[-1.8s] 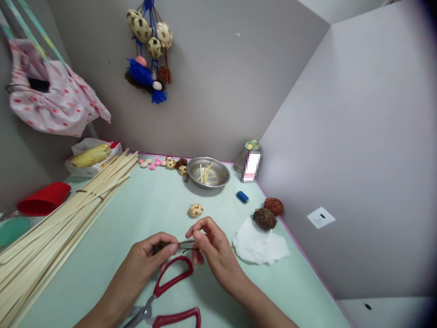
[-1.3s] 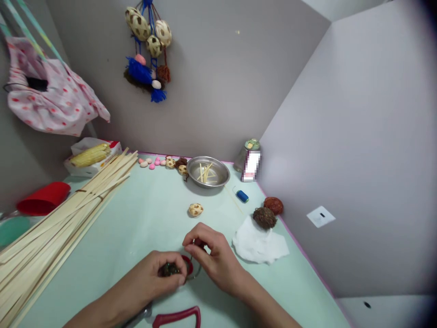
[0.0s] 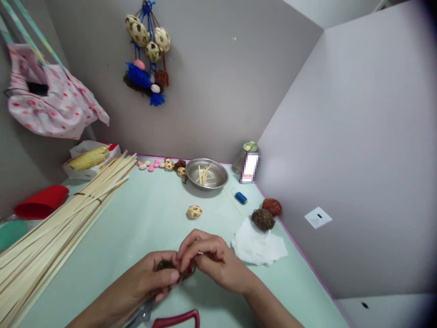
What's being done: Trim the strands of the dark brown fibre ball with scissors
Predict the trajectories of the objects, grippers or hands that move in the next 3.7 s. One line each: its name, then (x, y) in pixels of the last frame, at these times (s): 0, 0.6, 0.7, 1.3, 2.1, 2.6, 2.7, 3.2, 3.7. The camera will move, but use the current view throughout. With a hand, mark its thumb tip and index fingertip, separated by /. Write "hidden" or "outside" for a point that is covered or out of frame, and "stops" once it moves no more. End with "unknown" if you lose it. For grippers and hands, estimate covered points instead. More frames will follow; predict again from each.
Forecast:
dark brown yarn pom-pom: (167, 267) (165, 260) (165, 259) (166, 257) (165, 249) (165, 248) (166, 245) (171, 256) (173, 268)
left hand: (185, 273)/(186, 278) (184, 260)/(179, 270) (183, 260)/(179, 269) (182, 253)/(178, 265) (178, 251)/(174, 258) (179, 248)/(176, 257) (178, 243)/(177, 255) (180, 247)/(177, 259) (179, 247)/(181, 255)
right hand: (192, 260)/(180, 275) (180, 270)/(176, 267) (180, 270)/(177, 267) (183, 263)/(183, 272) (180, 265)/(176, 267) (182, 251)/(180, 257) (182, 250)/(181, 255) (193, 246)/(187, 249) (187, 254)/(181, 259)

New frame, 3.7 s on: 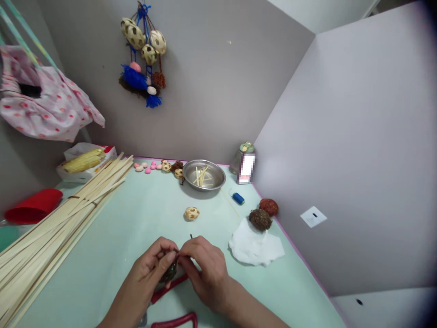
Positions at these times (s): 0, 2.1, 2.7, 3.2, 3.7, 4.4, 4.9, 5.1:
dark brown yarn pom-pom: (170, 271) (175, 259) (176, 240) (179, 231) (180, 233) (176, 246) (167, 233) (165, 237)
right hand: (184, 257)/(178, 261) (175, 262)/(176, 255) (180, 250)/(181, 256) (177, 258)/(176, 264) (177, 253)/(177, 253) (178, 253)/(175, 260) (185, 246)/(183, 254) (184, 243)/(186, 255)

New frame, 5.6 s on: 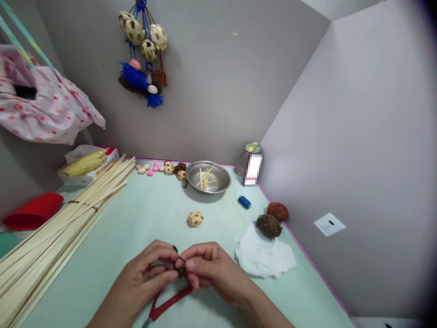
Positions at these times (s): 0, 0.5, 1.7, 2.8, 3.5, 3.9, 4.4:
dark brown yarn pom-pom: (179, 266) (185, 269) (178, 256) hidden (139, 227) (134, 224) (142, 229)
red-handled scissors: (158, 311) (158, 311) (158, 311) (165, 289) (180, 266) (176, 270) (170, 276)
left hand: (179, 267)/(178, 268) (176, 256)/(176, 263) (176, 258)/(176, 262) unknown
right hand: (185, 264)/(175, 266) (172, 294)/(177, 241) (182, 256)/(185, 253) (175, 304)/(171, 300) (199, 298)/(174, 257) outside/(163, 262) (194, 300)/(157, 283)

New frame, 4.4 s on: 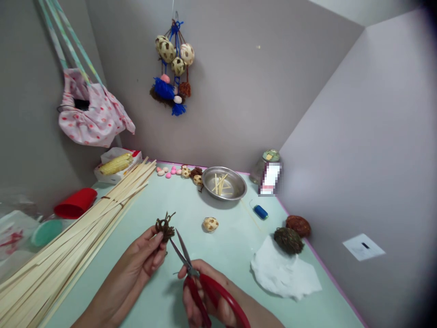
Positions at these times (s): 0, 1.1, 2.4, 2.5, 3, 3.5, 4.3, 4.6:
dark brown yarn pom-pom: (165, 229) (185, 249) (181, 246) (188, 250) (175, 244) (190, 253) (170, 242) (172, 244)
red-handled scissors: (197, 278) (201, 272) (201, 274) (203, 270) (201, 280) (203, 271) stops
left hand: (167, 234)/(165, 238) (186, 253)/(182, 258) (180, 247)/(178, 249) (186, 253)/(185, 259) (174, 239)/(174, 254) (189, 255)/(186, 274) (167, 235)/(169, 237) (169, 236)/(172, 235)
right hand: (221, 306)/(180, 284) (224, 274)/(186, 280) (211, 267)/(184, 277) (210, 265)/(185, 274) (215, 278)/(183, 292) (209, 269)/(183, 275) (222, 267)/(190, 284) (221, 260)/(190, 282)

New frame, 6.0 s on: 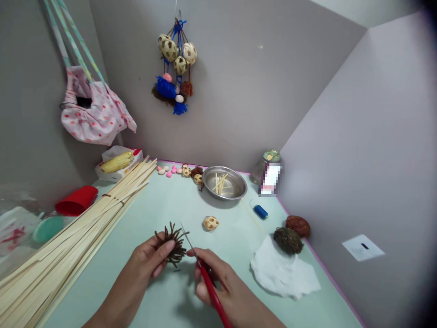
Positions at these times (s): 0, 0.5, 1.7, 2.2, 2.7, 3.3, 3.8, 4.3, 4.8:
dark brown yarn pom-pom: (173, 247) (165, 247) (167, 258) (168, 271) (165, 267) (165, 269) (170, 272) (157, 229) (130, 218)
red-handled scissors: (201, 269) (201, 273) (201, 277) (200, 283) (202, 279) (200, 279) (205, 271) (208, 250) (193, 288)
left hand: (176, 240)/(175, 244) (172, 238)/(171, 237) (176, 247)/(178, 249) (181, 254)/(180, 268) (176, 245)/(180, 252) (179, 250)/(178, 267) (177, 251)/(182, 261) (162, 231)/(158, 239) (137, 222)/(137, 225)
right hand: (191, 289)/(187, 259) (192, 294)/(185, 271) (192, 295)/(187, 289) (189, 308)/(186, 294) (188, 299)/(191, 294) (187, 303)/(192, 299) (192, 289)/(197, 283) (216, 264)/(211, 250) (211, 309)/(200, 292)

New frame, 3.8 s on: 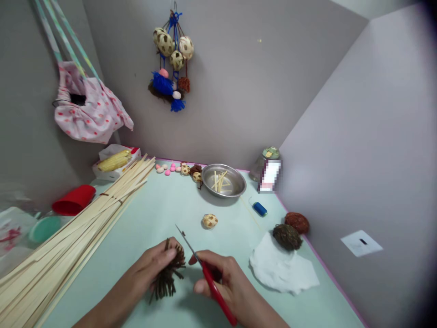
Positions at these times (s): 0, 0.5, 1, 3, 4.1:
dark brown yarn pom-pom: (169, 270) (155, 227) (127, 217) (163, 235) (178, 247)
red-handled scissors: (203, 269) (208, 247) (192, 285) (201, 299) (312, 292)
left hand: (175, 249)/(181, 259) (160, 230)/(157, 237) (134, 220)/(134, 224) (166, 242)/(160, 250) (179, 248)/(170, 267)
right hand: (191, 287)/(196, 281) (215, 261)/(210, 247) (211, 305)/(200, 289) outside (337, 303)/(329, 298)

